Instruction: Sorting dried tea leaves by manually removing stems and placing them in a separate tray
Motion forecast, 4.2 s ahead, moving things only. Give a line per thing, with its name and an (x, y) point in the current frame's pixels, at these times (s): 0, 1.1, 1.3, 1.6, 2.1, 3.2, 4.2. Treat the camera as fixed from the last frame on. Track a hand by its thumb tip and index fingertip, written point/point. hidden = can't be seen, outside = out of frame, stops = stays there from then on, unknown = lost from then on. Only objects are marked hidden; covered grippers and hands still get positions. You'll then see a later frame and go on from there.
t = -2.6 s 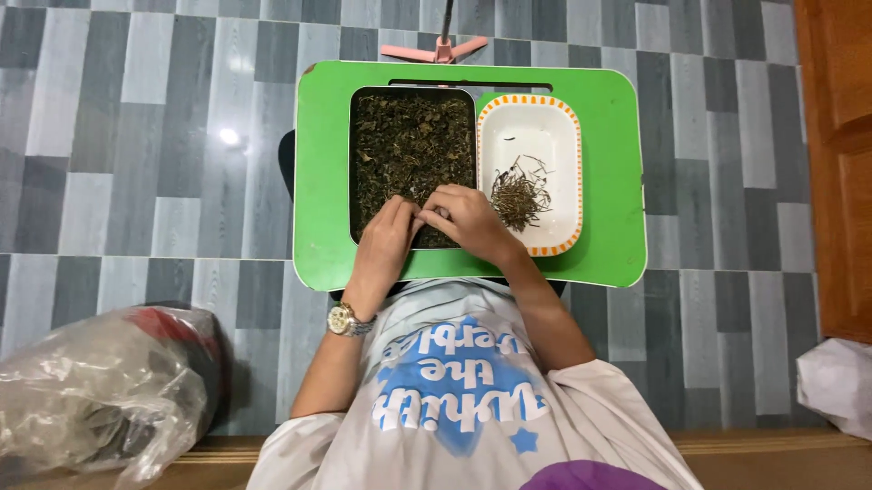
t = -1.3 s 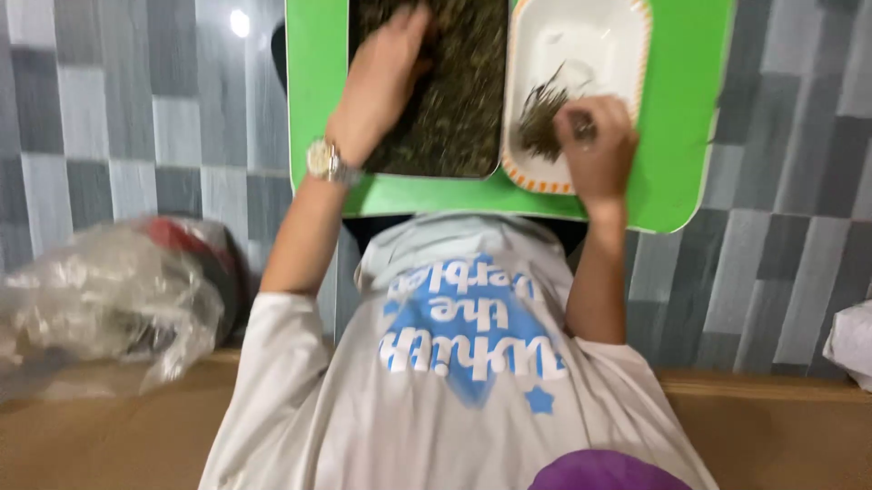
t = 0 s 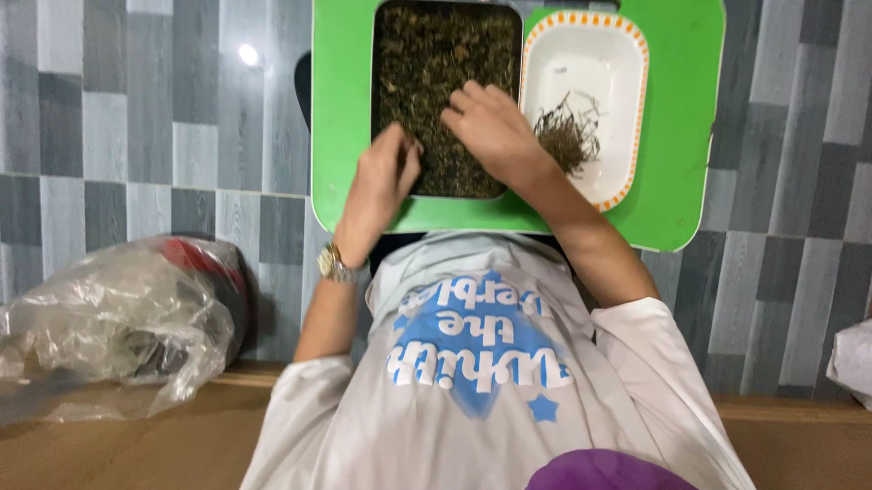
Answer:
dried tea stem: hidden hidden hidden hidden hidden (479, 131) (596, 149)
left hand: (416, 149)/(410, 158) (428, 161)/(424, 160) (418, 150)/(408, 155) (400, 152)/(393, 155) (387, 154)/(380, 157) (475, 131)/(469, 131) (594, 160)/(584, 159)
right hand: (467, 141)/(448, 119) (466, 137)/(465, 132) (469, 125)/(476, 120) (439, 122)/(453, 128) (446, 126)/(447, 122) (484, 124)/(489, 122) (597, 155)/(598, 148)

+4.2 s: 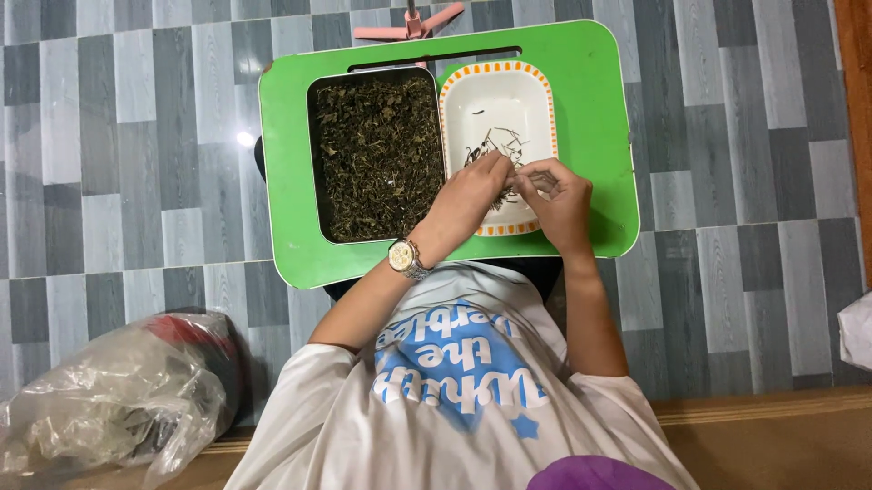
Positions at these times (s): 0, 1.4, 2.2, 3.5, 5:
left hand: (513, 183)/(504, 183) (371, 198)/(352, 181) (369, 169)/(356, 164) (375, 182)/(372, 180) (497, 182)/(494, 180)
right hand: (519, 177)/(519, 172) (495, 169)/(505, 174) (491, 165)/(504, 176) (493, 171)/(503, 175) (499, 171)/(501, 180)

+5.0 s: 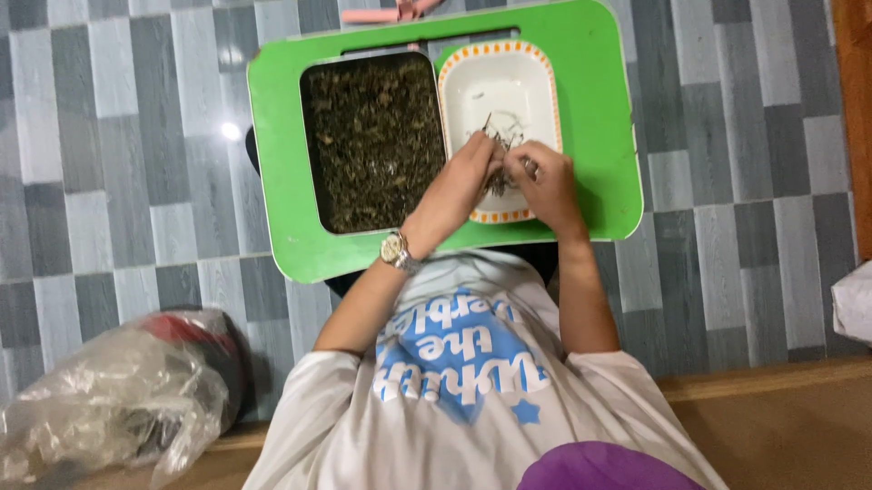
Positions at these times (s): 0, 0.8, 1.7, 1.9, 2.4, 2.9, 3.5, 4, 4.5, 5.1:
left hand: (504, 165)/(500, 163) (503, 153)/(497, 152) (356, 141)/(358, 135) (340, 176)/(337, 180) (345, 197)/(340, 201) (367, 134)/(360, 134) (347, 136)/(344, 139) (340, 198)/(334, 198) (342, 202)/(338, 199) (349, 174)/(349, 173)
right hand: (505, 154)/(507, 163) (512, 151)/(509, 154) (489, 147)/(494, 150) (437, 149)/(448, 140) (383, 132)/(379, 119) (383, 144)/(387, 126) (380, 140)/(380, 123) (382, 136)/(382, 123) (386, 139)/(387, 131) (369, 151)/(375, 146)

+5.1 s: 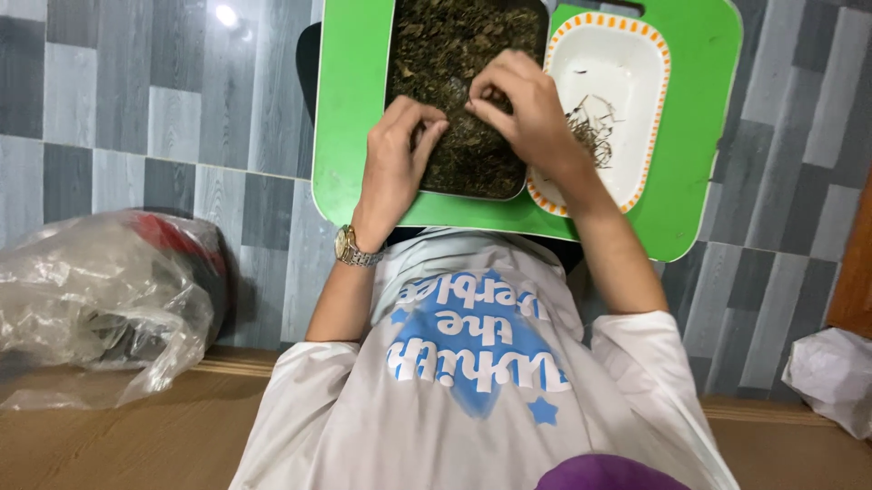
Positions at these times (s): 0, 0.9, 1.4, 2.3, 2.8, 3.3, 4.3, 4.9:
dried tea stem: (466, 106) (489, 112) (490, 128) (540, 171) (611, 172) (607, 171) hidden hidden
left hand: (444, 123)/(443, 121) (472, 107)/(477, 103) (487, 130)/(489, 127) (538, 174)/(537, 167) (611, 169)/(627, 164) (604, 171)/(608, 170) (418, 68)/(398, 82) (441, 85)/(436, 79)
right hand: (464, 101)/(474, 98) (499, 113)/(501, 99) (493, 134)/(493, 123) (551, 166)/(551, 170) (605, 171)/(608, 173) (604, 171)/(605, 173) (579, 160)/(589, 163) (592, 151)/(594, 156)

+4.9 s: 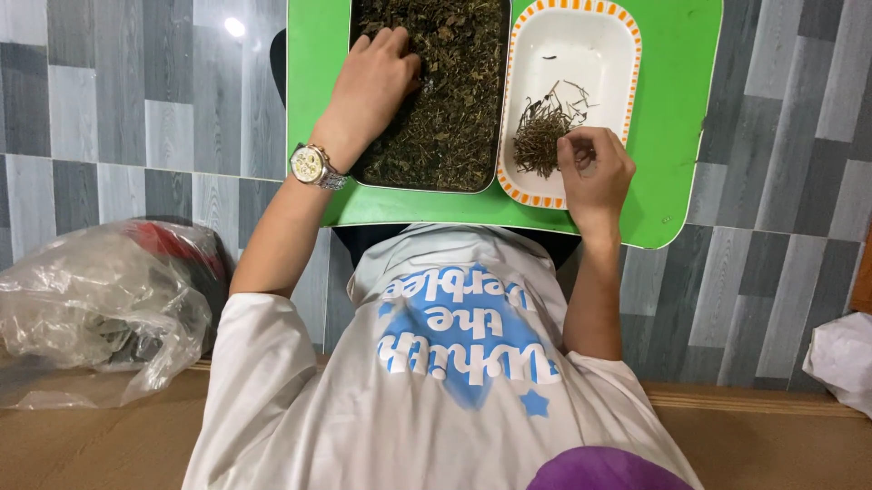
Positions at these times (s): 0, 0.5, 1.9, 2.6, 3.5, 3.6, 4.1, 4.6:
left hand: (413, 79)/(408, 74) (408, 78)/(421, 70) (500, 150)/(515, 140) (472, 126)/(492, 120) (409, 68)/(417, 66) (413, 72)/(418, 69) (419, 71)/(416, 71) (386, 82)/(390, 65)
right hand: (565, 137)/(567, 142) (560, 140)/(567, 142) (543, 152)/(556, 154) (563, 138)/(566, 144) (550, 144)/(557, 136) stops

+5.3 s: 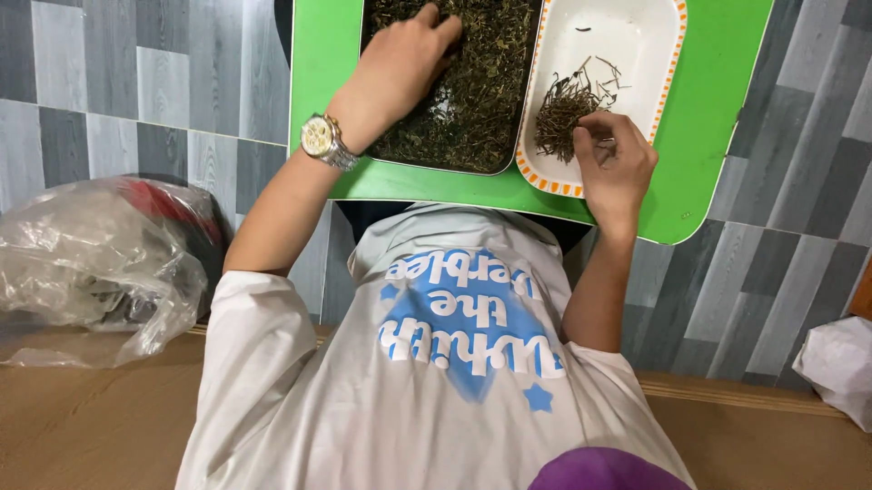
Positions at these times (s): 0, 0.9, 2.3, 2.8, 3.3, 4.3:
left hand: (443, 52)/(445, 39) (399, 97)/(451, 63) (403, 55)/(421, 39) (419, 41)/(419, 46) (441, 82)/(443, 104) (432, 17)/(442, 8)
right hand: (582, 125)/(581, 124) (583, 127)/(585, 126) (582, 126)/(585, 126) (585, 125)/(587, 124) (541, 123)/(540, 119) (577, 121)/(581, 129)

